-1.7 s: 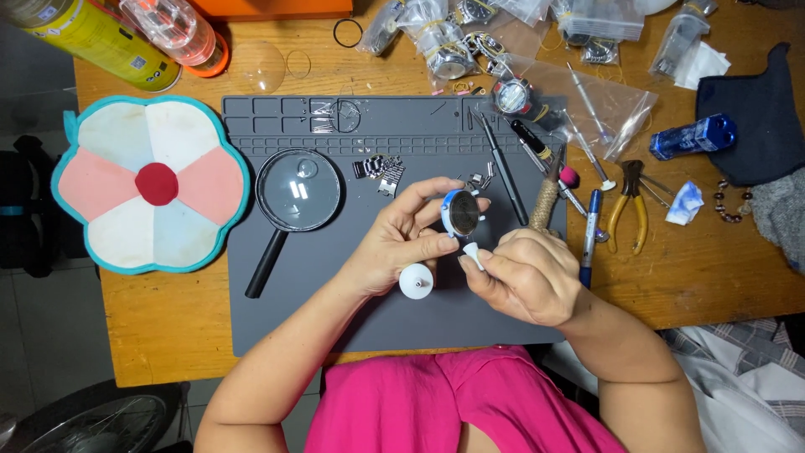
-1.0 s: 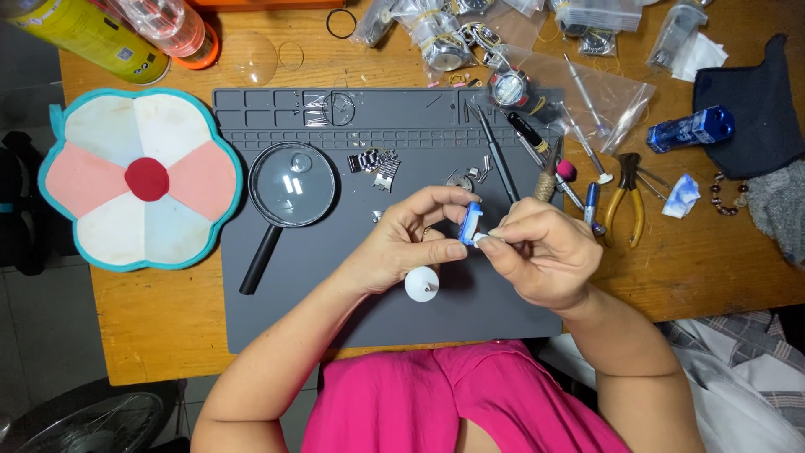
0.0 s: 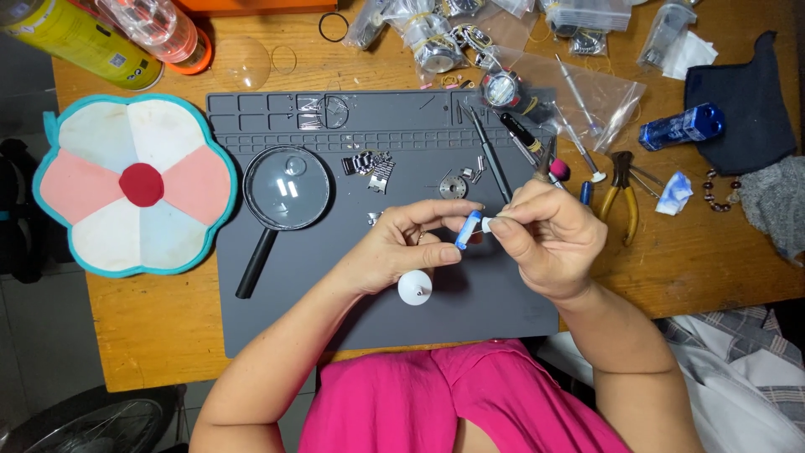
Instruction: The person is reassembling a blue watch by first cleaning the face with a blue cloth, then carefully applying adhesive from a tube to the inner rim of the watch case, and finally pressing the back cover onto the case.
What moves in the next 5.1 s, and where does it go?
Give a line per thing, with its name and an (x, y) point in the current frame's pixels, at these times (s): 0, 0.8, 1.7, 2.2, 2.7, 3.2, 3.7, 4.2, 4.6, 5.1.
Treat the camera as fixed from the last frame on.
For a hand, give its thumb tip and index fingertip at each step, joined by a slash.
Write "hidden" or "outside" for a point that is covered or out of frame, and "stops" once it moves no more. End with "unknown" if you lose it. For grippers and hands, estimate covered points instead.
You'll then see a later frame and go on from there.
metal watch case with blue rim: (469, 230) (468, 237) (463, 229) (458, 222) (452, 215) (448, 209) (447, 207) (446, 205) (402, 180) (389, 183)
white and purple glue tube: (415, 287) (408, 292) (404, 292) (403, 288) (400, 286) (400, 283) (401, 282) (406, 281) (384, 268) (382, 271)
small white glue cap with pin: (487, 225) (492, 214) (489, 209) (488, 207) (485, 210) (479, 213) (473, 228) (464, 240) (477, 216) (418, 245)
left hand: (459, 255)/(471, 209) (454, 260)/(474, 211) (449, 256)/(467, 203) (446, 251)/(461, 195) (446, 245)/(455, 184) (443, 237)/(448, 180) (442, 235)/(446, 175) (444, 233)/(444, 175) (403, 203)/(398, 165) (393, 205)/(385, 171)
right hand: (495, 218)/(504, 217) (498, 202)/(508, 208) (494, 204)/(504, 206) (493, 201)/(503, 206) (486, 205)/(498, 209) (478, 211)/(493, 211) (470, 224)/(484, 227) (460, 236)/(476, 238) (484, 209)/(496, 204) (409, 258)/(412, 238)

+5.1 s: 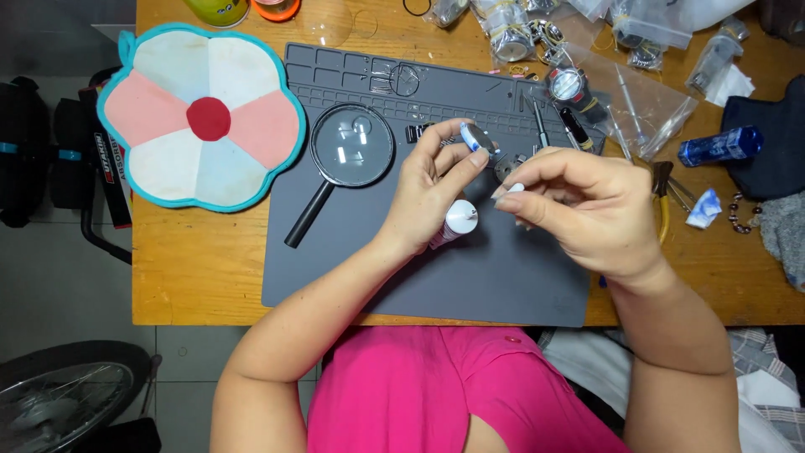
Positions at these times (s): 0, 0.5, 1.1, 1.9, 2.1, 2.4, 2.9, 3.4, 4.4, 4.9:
metal watch case with blue rim: (478, 138) (467, 132) (471, 134) (525, 174) (526, 177) (524, 177) (521, 173) (522, 171) (520, 168) (519, 165)
white and purple glue tube: (454, 224) (453, 222) (453, 221) (467, 246) (472, 245) (473, 244) (472, 243) (474, 241) stops
small white glue cap with pin: (516, 190) (493, 194) (476, 201) (569, 189) (555, 194) (549, 194) stops
left hand: (482, 158)/(473, 128) (471, 149)/(460, 124) (475, 151)/(465, 122) (510, 189)/(537, 152) (514, 198)/(535, 149) (516, 204)/(527, 150) (516, 201)/(521, 149) (517, 198)/(520, 147) (517, 198)/(518, 144) (516, 197)/(517, 141)
right hand: (505, 201)/(510, 183) (480, 203)/(490, 190) (461, 205)/(478, 196) (558, 195)/(568, 175) (547, 196)/(559, 182) (545, 193)/(553, 180) (543, 192)/(547, 179) stops

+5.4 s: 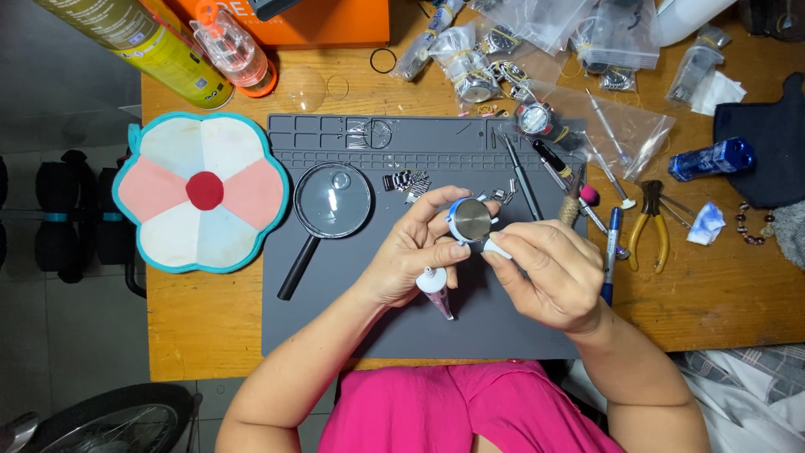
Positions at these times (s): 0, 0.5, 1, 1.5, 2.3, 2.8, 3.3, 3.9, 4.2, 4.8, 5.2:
metal watch case with blue rim: (469, 220) (471, 218) (476, 220) (483, 230) (447, 205) (442, 205) (443, 202) (442, 198) (448, 203) (464, 214) (475, 238)
white and purple glue tube: (435, 291) (436, 287) (436, 286) (433, 287) (422, 306) (421, 304) (422, 302) (415, 300) (416, 298) (419, 298) (421, 305)
small white glue cap with pin: (496, 248) (508, 238) (517, 226) (524, 216) (454, 257) (443, 257) (437, 262) (420, 266) (421, 271) (423, 284) (526, 200)
left hand: (468, 252)/(467, 193) (469, 251)/(471, 189) (470, 252)/(479, 191) (468, 249)/(491, 202) (445, 224)/(459, 208) (440, 224)/(454, 202) (441, 221)/(453, 204) (438, 214)/(448, 206) (441, 215)/(455, 214) (452, 226)/(461, 195) (460, 246)/(485, 207)
right hand: (493, 245)/(494, 238) (500, 232)/(502, 231) (509, 218)/(511, 221) (516, 210)/(515, 210) (440, 268)/(452, 270) (430, 264)/(439, 264) (426, 270)/(435, 270) (413, 273)/(419, 263) (417, 280)/(418, 265) (421, 290)/(416, 275) (517, 204)/(514, 200)

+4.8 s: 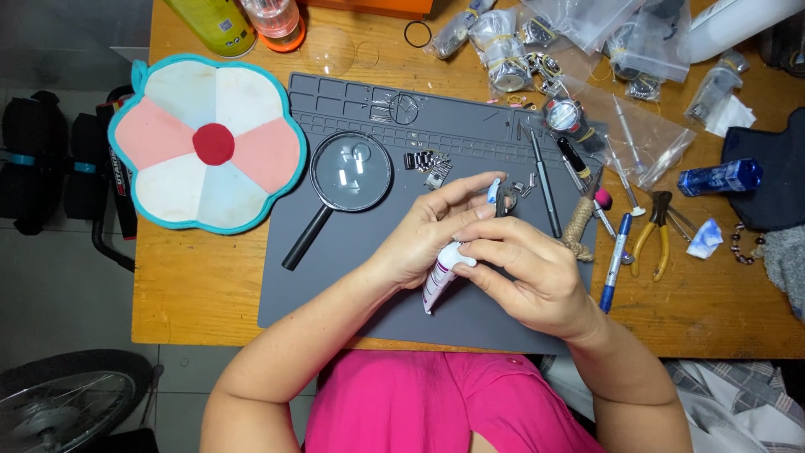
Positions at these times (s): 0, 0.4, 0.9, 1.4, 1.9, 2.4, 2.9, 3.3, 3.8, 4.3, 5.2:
metal watch case with blue rim: (498, 196) (515, 220) (516, 222) (512, 221) (520, 220) (522, 220) (521, 219) (519, 215) (513, 204) (510, 197) (505, 198)
white and purple glue tube: (441, 277) (451, 282) (458, 284) (457, 282) (461, 282) (462, 283) (463, 282) (462, 282) (460, 275) (459, 271) (451, 269)
small white glue cap with pin: (464, 259) (577, 185) (532, 200) (532, 201) (539, 195) (545, 190) (551, 186) (555, 184) (551, 183) (546, 192) (559, 190)
left hand: (487, 207)/(495, 178) (501, 225)/(525, 190) (504, 229)/(523, 191) (499, 232)/(518, 192) (508, 235)/(528, 187) (510, 237)/(531, 188) (509, 236)/(527, 188) (508, 233)/(526, 183) (500, 226)/(513, 174) (495, 219)/(509, 169) (478, 191)/(497, 175)
right hand: (460, 265)/(459, 249) (567, 188)/(563, 184) (526, 205)/(526, 195) (522, 206)/(527, 193) (529, 199)/(531, 187) (534, 193)/(536, 184) (539, 187)/(541, 184) (544, 183)/(545, 182) (544, 181)/(546, 178) (539, 190)/(545, 183) (560, 187)/(555, 185)

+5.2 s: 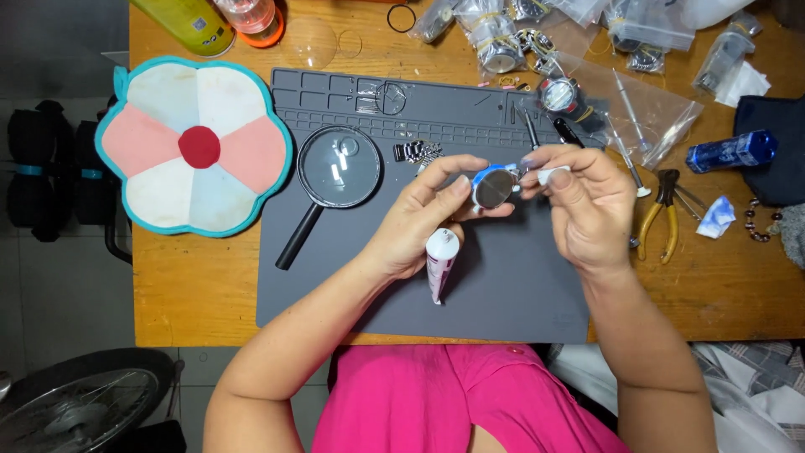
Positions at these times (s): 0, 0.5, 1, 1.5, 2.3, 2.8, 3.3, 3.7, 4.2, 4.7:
metal watch case with blue rim: (494, 186) (472, 169) (480, 178) (487, 186) (493, 189) (505, 205) stops
white and purple glue tube: (440, 263) (444, 259) (457, 258) stops
small white glue cap with pin: (552, 175) (462, 199) (474, 209) (474, 216) (529, 190) (522, 195) (521, 195) (526, 188) (535, 182) (538, 177)
left hand: (465, 180)/(485, 162) (454, 174)/(479, 169) (475, 196)/(500, 188) (475, 198)/(490, 173) (469, 193)/(496, 165) (490, 210)/(513, 185) (493, 215)/(511, 186) (494, 217)/(510, 186) (494, 214)/(508, 178) (493, 216)/(506, 177)
right hand: (553, 172)/(548, 169) (451, 210)/(457, 208) (462, 219)/(471, 217) (458, 221)/(474, 224) (528, 181)/(528, 182) (519, 191)/(522, 187) (514, 193)/(522, 193) (513, 190)/(521, 191) (523, 179)/(531, 180) (529, 171)/(530, 171)

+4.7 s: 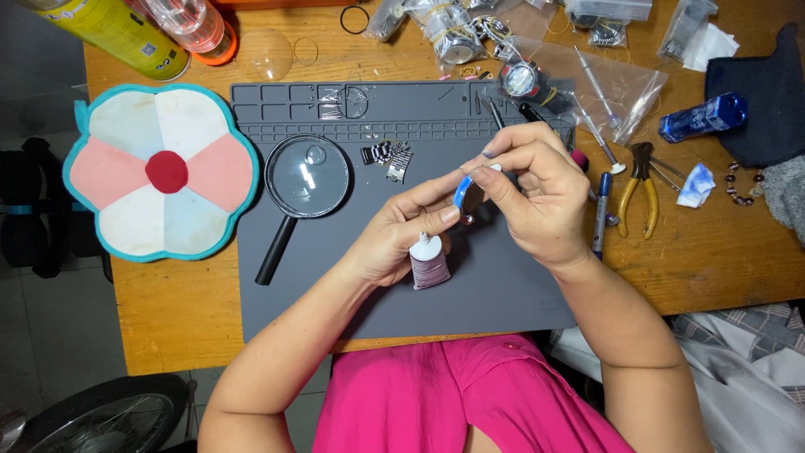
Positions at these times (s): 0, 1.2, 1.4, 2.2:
metal watch case with blue rim: (468, 195) (466, 191) (466, 189) (438, 187)
white and purple glue tube: (428, 263) (426, 264) (427, 264) (402, 262)
small white glue cap with pin: (493, 169) (504, 159) (506, 158) hidden
left hand: (457, 212)/(468, 171) (455, 215)/(467, 163) (455, 213)/(466, 161) (415, 202)/(453, 166)
right hand: (483, 165)/(485, 164) (492, 154)/(495, 159) (495, 154)/(497, 162) (437, 154)/(438, 158)

